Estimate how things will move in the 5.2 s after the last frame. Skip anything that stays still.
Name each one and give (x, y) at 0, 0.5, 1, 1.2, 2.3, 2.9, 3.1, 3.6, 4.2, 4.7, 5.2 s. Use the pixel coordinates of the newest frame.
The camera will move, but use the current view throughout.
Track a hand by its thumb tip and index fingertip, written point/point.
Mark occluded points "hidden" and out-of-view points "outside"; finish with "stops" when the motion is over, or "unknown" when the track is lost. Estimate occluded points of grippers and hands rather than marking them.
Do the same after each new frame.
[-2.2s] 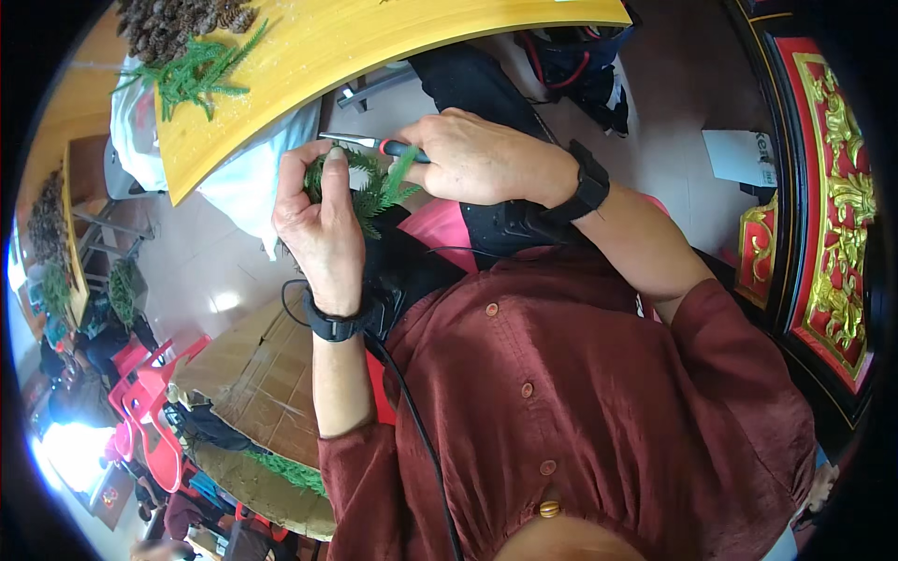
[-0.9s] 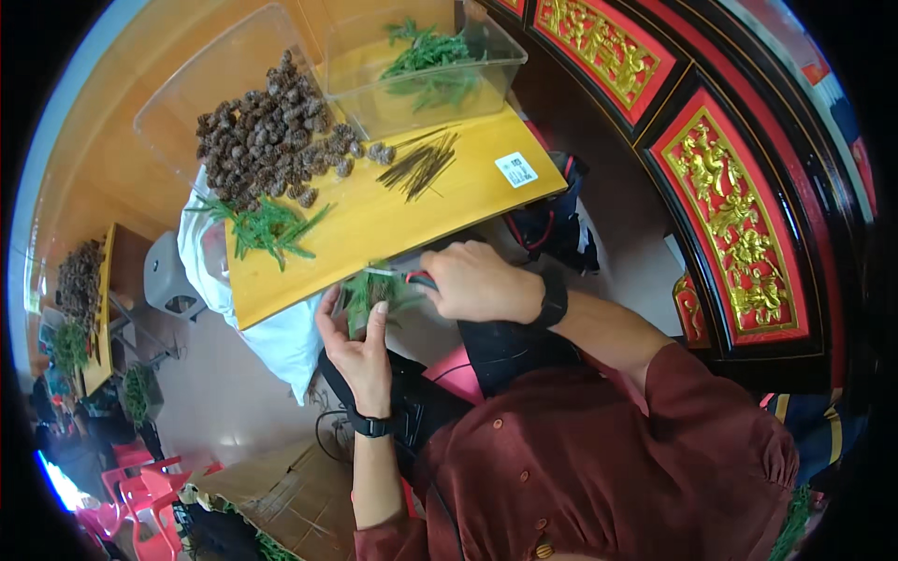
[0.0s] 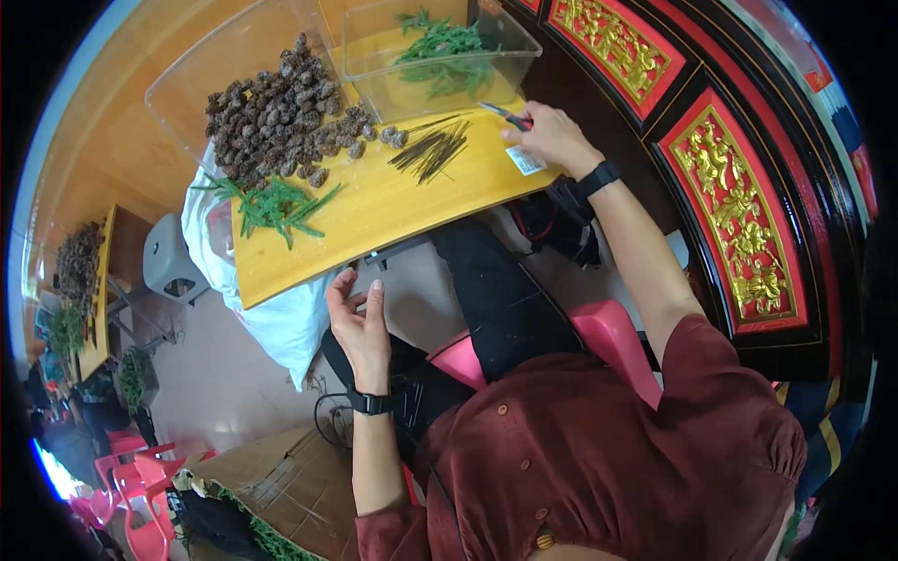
small brown pine cone: hidden hidden hidden hidden (405, 267) (406, 259) (405, 263) (395, 267) (400, 257) (421, 256) (423, 256)
thin brown wire: hidden hidden hidden hidden (432, 133) (464, 126) (465, 130) (446, 181) (421, 254) stops
left hand: (377, 285)/(352, 275) (391, 231)/(372, 220) (370, 145)/(358, 135) (360, 147)/(350, 140) (389, 269)/(392, 259) (390, 262)/(396, 253) (389, 267)/(396, 256) (383, 274)/(384, 257) (391, 268)/(386, 246) (406, 258)/(413, 247) (409, 256)/(417, 246)
right hand: (505, 137)/(523, 123) (515, 131)/(525, 114) (478, 146)/(483, 146) (480, 144)/(482, 146) (430, 138)/(429, 140) (464, 130)/(466, 129) (466, 128)/(467, 127) (430, 226)/(429, 227) (430, 258)/(432, 252) (440, 254)/(443, 249) (445, 252)/(448, 247)

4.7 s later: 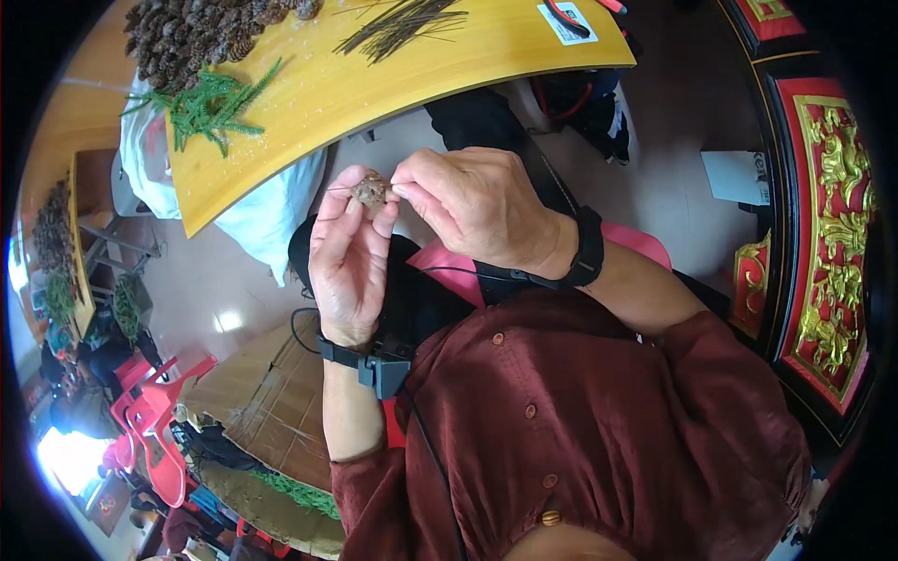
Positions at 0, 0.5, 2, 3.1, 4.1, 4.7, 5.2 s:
small brown pine cone: (370, 192) (374, 192) (410, 213) (405, 223) (392, 211) (398, 218) (395, 201)
thin brown wire: (368, 185) (375, 189) (417, 191) (396, 187) (391, 198) (396, 202) (403, 187)
left hand: (338, 202)/(356, 172) (343, 198)/(362, 171) (389, 200)/(401, 189) (384, 205)/(402, 203) (378, 209)/(387, 212) (387, 208)/(403, 213) (405, 201)/(394, 194)
right hand: (407, 190)/(412, 181) (418, 186)/(424, 178) (421, 182)/(415, 174) (401, 196)/(398, 195) (406, 198)/(401, 190) (416, 198)/(405, 198) (421, 183)/(415, 174)

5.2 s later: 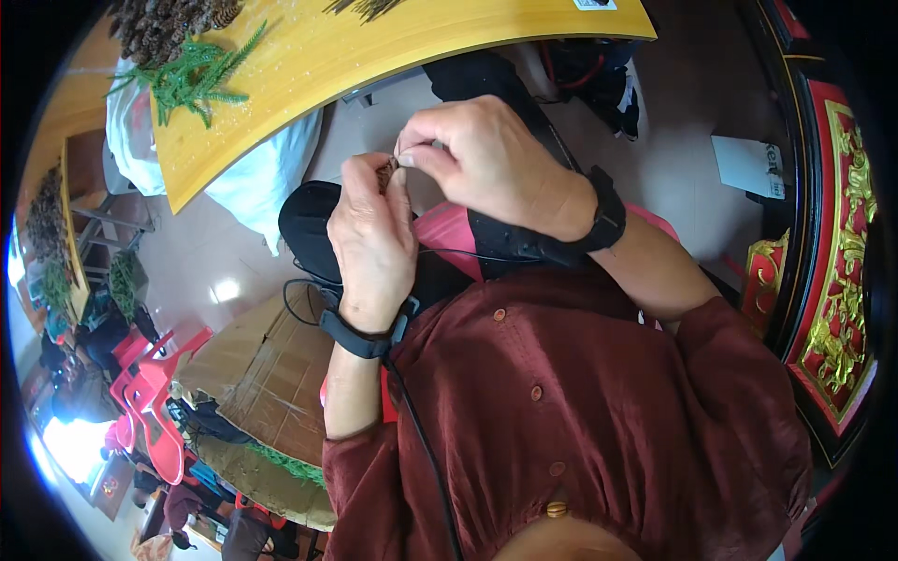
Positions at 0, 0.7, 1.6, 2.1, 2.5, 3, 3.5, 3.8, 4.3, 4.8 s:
small brown pine cone: (386, 173) (411, 195) (312, 190) (294, 192) (315, 178) (299, 194) (309, 148) (315, 154) (309, 186) (238, 266)
thin brown wire: (396, 156) (411, 180) hidden hidden hidden hidden hidden hidden hidden hidden
green artificial pine sprig: hidden hidden hidden hidden (129, 69) hidden hidden hidden (65, 107) (185, 177)
tangled bunch of green pine sprigs: (189, 79) (189, 79) (189, 79) (189, 79) (189, 79) (175, 28) (187, 33) (197, 33) (194, 53) (194, 53)
left hand: (398, 172)/(385, 164) (392, 180)/(424, 189) (342, 169)/(334, 167) (61, 132)/(78, 127) (98, 104)/(93, 107) unknown
right hand: (417, 151)/(410, 141) (425, 175)/(408, 162) (339, 145)/(333, 146) (301, 108)/(301, 140) (324, 78)/(330, 124) (310, 74)/(315, 123) (326, 56)/(326, 97) (322, 70)/(320, 108) (306, 115)/(311, 136) (234, 228)/(241, 214)

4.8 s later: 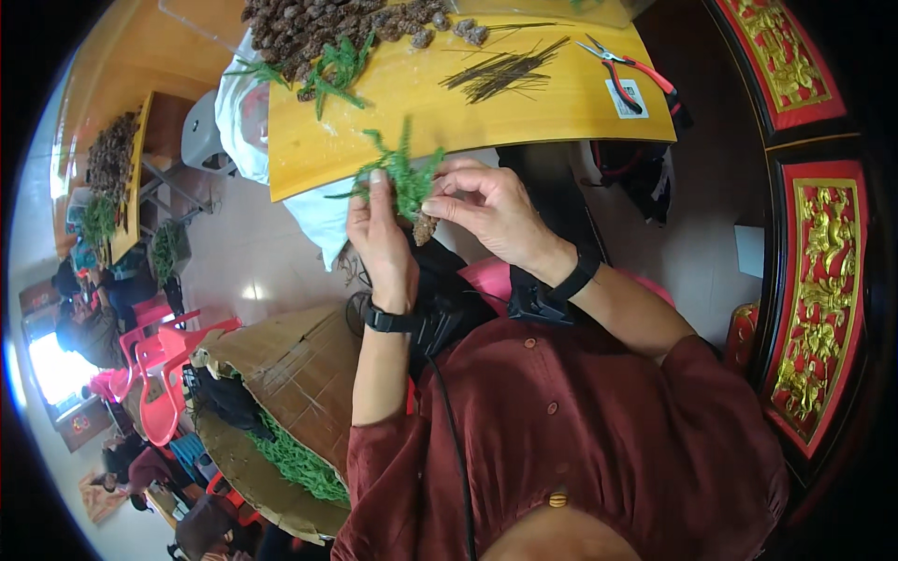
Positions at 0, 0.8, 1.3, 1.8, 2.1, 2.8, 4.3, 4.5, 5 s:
small brown pine cone: (424, 227) (347, 289) (360, 351) (394, 241) (421, 240) (438, 242) (425, 234) (430, 236) (433, 239)
green artificial pine sprig: (401, 174) (315, 247) (313, 348) (364, 247) (395, 223) (419, 222) (422, 228) (430, 228) (432, 230)
left hand: (370, 173)/(385, 172) (324, 270)/(347, 265) (302, 342)/(283, 324) (344, 263)/(336, 253) (371, 238)/(364, 226) (397, 228)/(402, 220) (393, 222)/(405, 219) (402, 223)/(413, 218) (428, 232)/(423, 222)
right hand: (433, 208)/(432, 204) (344, 270)/(345, 273) (350, 334)/(353, 330) (401, 223)/(400, 226) (424, 221)/(422, 220) (437, 224)/(441, 220) (428, 244)/(428, 201) (435, 243)/(437, 197) (432, 246)/(438, 201)

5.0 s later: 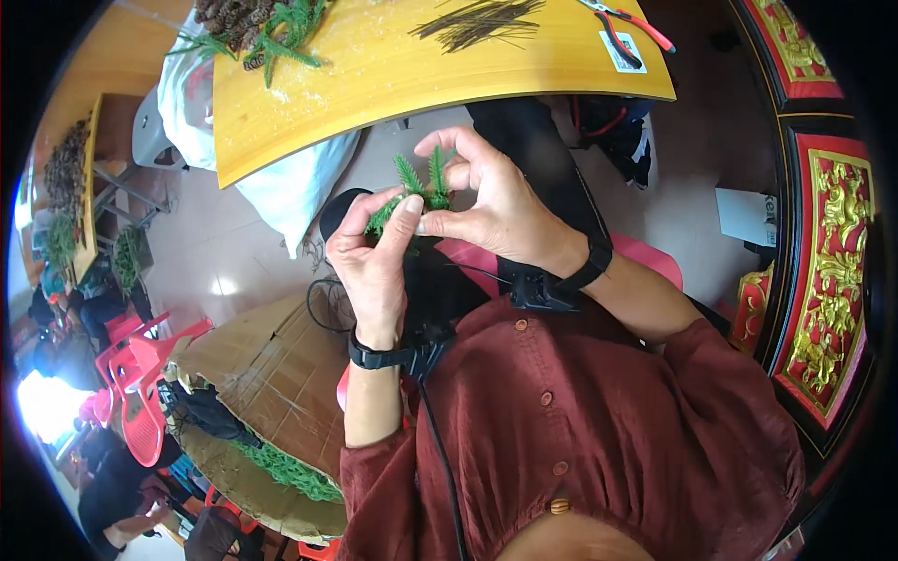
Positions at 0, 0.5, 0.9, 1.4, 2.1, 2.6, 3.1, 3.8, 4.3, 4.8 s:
red and black needle-nose pliers: (613, 18) (613, 18) (613, 18) (613, 18) (613, 18) (613, 18) (613, 18) (617, 20) (623, 28) (550, 68)
small brown pine cone: (419, 214) (425, 220) (430, 227) (430, 236) (415, 312) hidden hidden (378, 416) (345, 363) (308, 263)
thin brown wire: hidden hidden (421, 189) (424, 196) (417, 274) hidden hidden hidden hidden hidden
green artificial pine sprig: (417, 201) (419, 204) (435, 212) (444, 235) (422, 312) (392, 372) (365, 430) (408, 412) (360, 349) (313, 237)
left hand: (412, 205)/(403, 190) (410, 203)/(404, 192) (421, 205)/(418, 194) (420, 213)/(425, 204) (417, 278)/(427, 275) (405, 389)/(395, 369) (377, 449)/(371, 428) (354, 404)/(352, 387) (309, 326)/(309, 322) (282, 230)/(282, 226)
right hand: (419, 224)/(422, 159) (424, 200)/(407, 167) (438, 177)/(429, 178) (438, 193)/(434, 188) (431, 271)/(420, 265) (420, 362)/(428, 349) (390, 431)/(400, 413) (668, 131)/(710, 85) (676, 76)/(703, 54) (502, 81)/(525, 58)

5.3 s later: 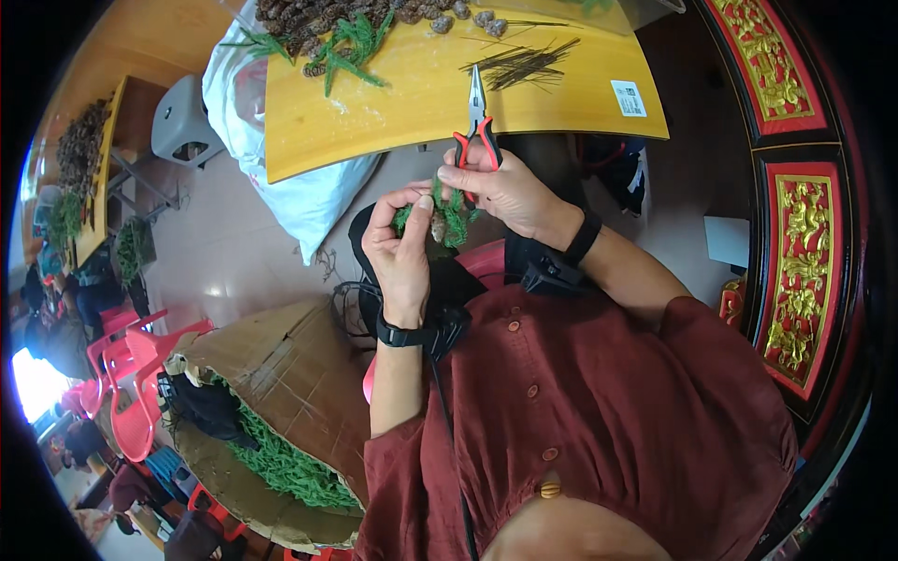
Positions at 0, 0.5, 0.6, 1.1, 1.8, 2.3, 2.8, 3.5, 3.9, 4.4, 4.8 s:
red and black needle-nose pliers: (478, 126) (493, 124) (491, 123) (482, 130) (478, 194) (472, 204) (474, 199) (468, 215) (460, 207) (471, 202) (466, 199)
small brown pine cone: (438, 229) (446, 234) (444, 236) (447, 230) (471, 246) (477, 268) (477, 260) (495, 293) (485, 274) (478, 282) (476, 282)
green artificial pine sprig: (448, 217) (454, 229) (453, 229) (451, 233) (484, 259) (489, 291) (489, 284) (509, 316) (502, 276) (496, 302) (496, 303)
left hand: (423, 200)/(424, 196) (437, 206)/(438, 204) (435, 205)/(435, 205) (436, 203)/(435, 201) (469, 217)/(468, 217) (490, 242)/(492, 245) (481, 231)/(485, 237) (507, 261)/(511, 268) (481, 237)/(481, 235) (479, 248)/(488, 252) (478, 246)/(484, 256)
right hand: (444, 176)/(446, 172) (453, 180)/(453, 169) (454, 181)/(453, 169) (454, 178)/(454, 173) (524, 194)/(490, 180) (523, 204)/(495, 192) (527, 217)/(519, 200) (536, 231)/(521, 213) (531, 234)/(528, 217) (531, 222)/(511, 202) (527, 217)/(507, 196)

